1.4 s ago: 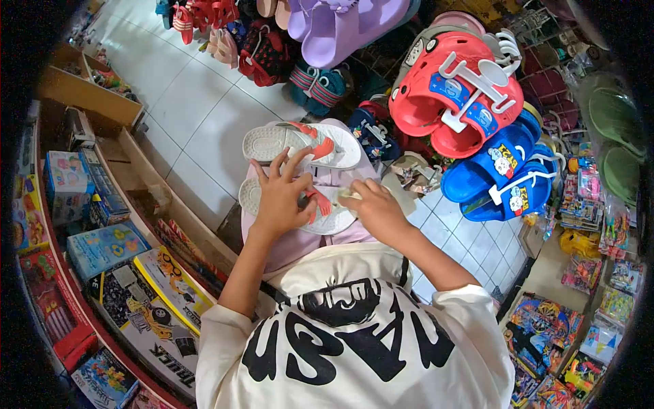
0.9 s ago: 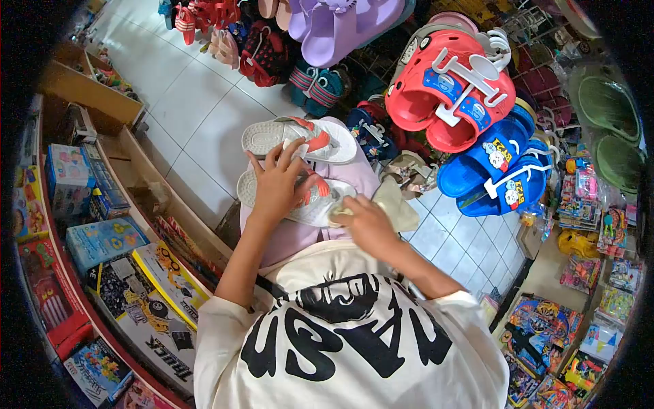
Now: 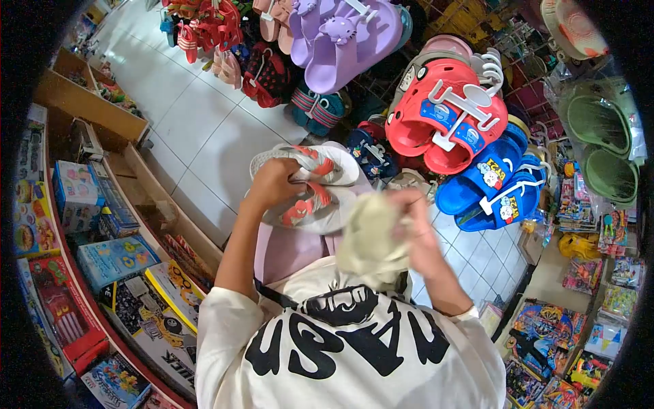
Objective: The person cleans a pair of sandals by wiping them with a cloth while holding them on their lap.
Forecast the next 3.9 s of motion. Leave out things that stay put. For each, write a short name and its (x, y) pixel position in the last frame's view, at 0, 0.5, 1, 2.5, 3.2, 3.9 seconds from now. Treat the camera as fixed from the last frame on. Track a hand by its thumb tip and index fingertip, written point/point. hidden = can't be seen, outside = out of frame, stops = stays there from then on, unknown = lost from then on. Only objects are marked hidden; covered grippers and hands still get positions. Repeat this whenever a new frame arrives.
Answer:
white flip-flop with coral straps: (307, 164) (279, 162) (261, 189) (268, 199) (266, 198) (263, 204)
white flip-flop with coral straps: (307, 208) (315, 182) (300, 199) (307, 202) (307, 202) (304, 210)
pale yellow-green cloth: (372, 240) (352, 233) stops
white plastic sandal hanger: (467, 103) (467, 103) (467, 103) (326, 175) (293, 153) (277, 151)
left hand: (299, 189)/(296, 169) (296, 174)/(284, 165) (285, 193)/(268, 189) (274, 206)/(253, 184) (257, 204)/(251, 186) (269, 120)/(269, 120)
right hand: (376, 234)/(367, 210) (325, 204)/(327, 176) (331, 186)/(328, 168) (341, 169)/(343, 159) (290, 144)/(291, 128) (299, 185)/(302, 154)

